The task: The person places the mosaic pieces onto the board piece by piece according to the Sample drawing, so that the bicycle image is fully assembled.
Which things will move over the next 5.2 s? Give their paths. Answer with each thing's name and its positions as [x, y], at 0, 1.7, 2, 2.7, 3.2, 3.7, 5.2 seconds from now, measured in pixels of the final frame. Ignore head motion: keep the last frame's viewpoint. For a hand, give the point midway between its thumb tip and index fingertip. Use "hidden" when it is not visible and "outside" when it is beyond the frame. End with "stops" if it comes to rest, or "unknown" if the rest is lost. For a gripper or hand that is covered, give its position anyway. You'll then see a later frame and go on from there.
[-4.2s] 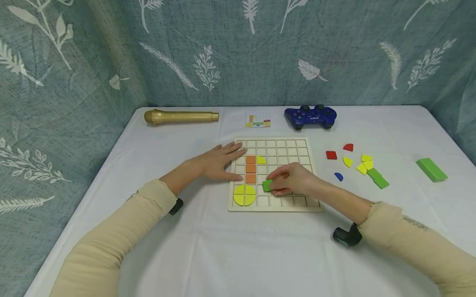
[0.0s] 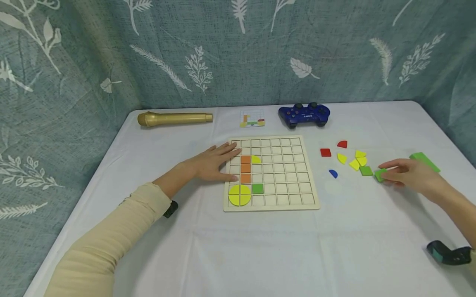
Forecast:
green square tile: [381, 175] [278, 186] [272, 187] stops
right hand: [364, 171] [269, 182] [262, 184] [260, 185] [263, 179] [295, 168] [347, 161]

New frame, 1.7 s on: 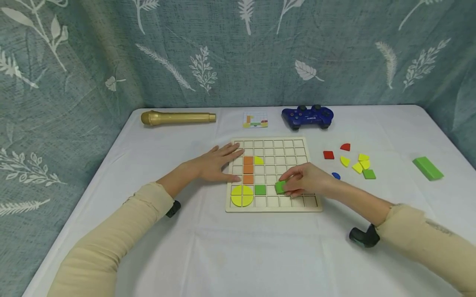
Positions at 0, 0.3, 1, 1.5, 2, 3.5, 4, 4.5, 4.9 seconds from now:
right hand: [272, 183] [265, 185] [263, 186] [266, 180] [298, 170] [350, 164] [350, 172] stops

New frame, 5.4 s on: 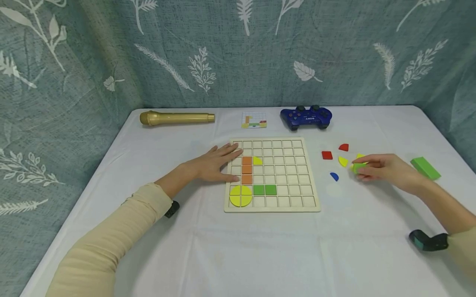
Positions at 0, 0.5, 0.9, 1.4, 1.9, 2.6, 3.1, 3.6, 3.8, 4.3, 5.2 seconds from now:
green square tile: [359, 167] [331, 178] [308, 185] [289, 187] [284, 188] stops
blue semicircle tile: [335, 177] [335, 177] [335, 177] [335, 177] [335, 177] [335, 177] [335, 177] [335, 177] [333, 174] [336, 173] [312, 183]
right hand: [342, 166] [317, 176] [297, 182] [279, 183] [274, 186] [278, 176] [309, 159] [317, 170] [317, 171] [317, 171] [301, 180]

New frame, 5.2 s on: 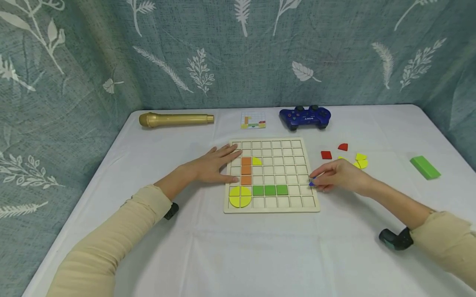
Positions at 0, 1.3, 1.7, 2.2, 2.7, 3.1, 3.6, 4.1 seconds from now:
blue semicircle tile: [312, 183] [270, 200] stops
right hand: [300, 180] [262, 199] [262, 196] [260, 192] [279, 175] [300, 158] [326, 135] [336, 129]

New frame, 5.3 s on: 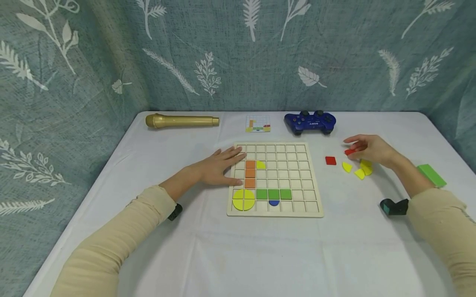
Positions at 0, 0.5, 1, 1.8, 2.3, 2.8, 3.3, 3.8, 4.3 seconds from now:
red quarter-circle tile: [350, 152] [346, 146] [323, 159] [298, 182] stops
right hand: [333, 149] [330, 147] [312, 159] [287, 178] [284, 171] [285, 170] [283, 173] [286, 170] [309, 142]

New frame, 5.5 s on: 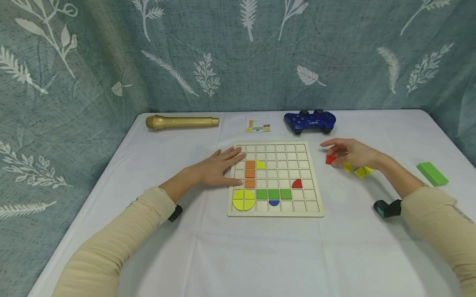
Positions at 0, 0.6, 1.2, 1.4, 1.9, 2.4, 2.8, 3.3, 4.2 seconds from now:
red square tile: [330, 159] [331, 153] [316, 169] [312, 175] [310, 180] stops
right hand: [314, 155] [317, 151] [306, 167] [303, 173] [301, 177] [300, 177] [299, 176] [305, 169] [347, 144]

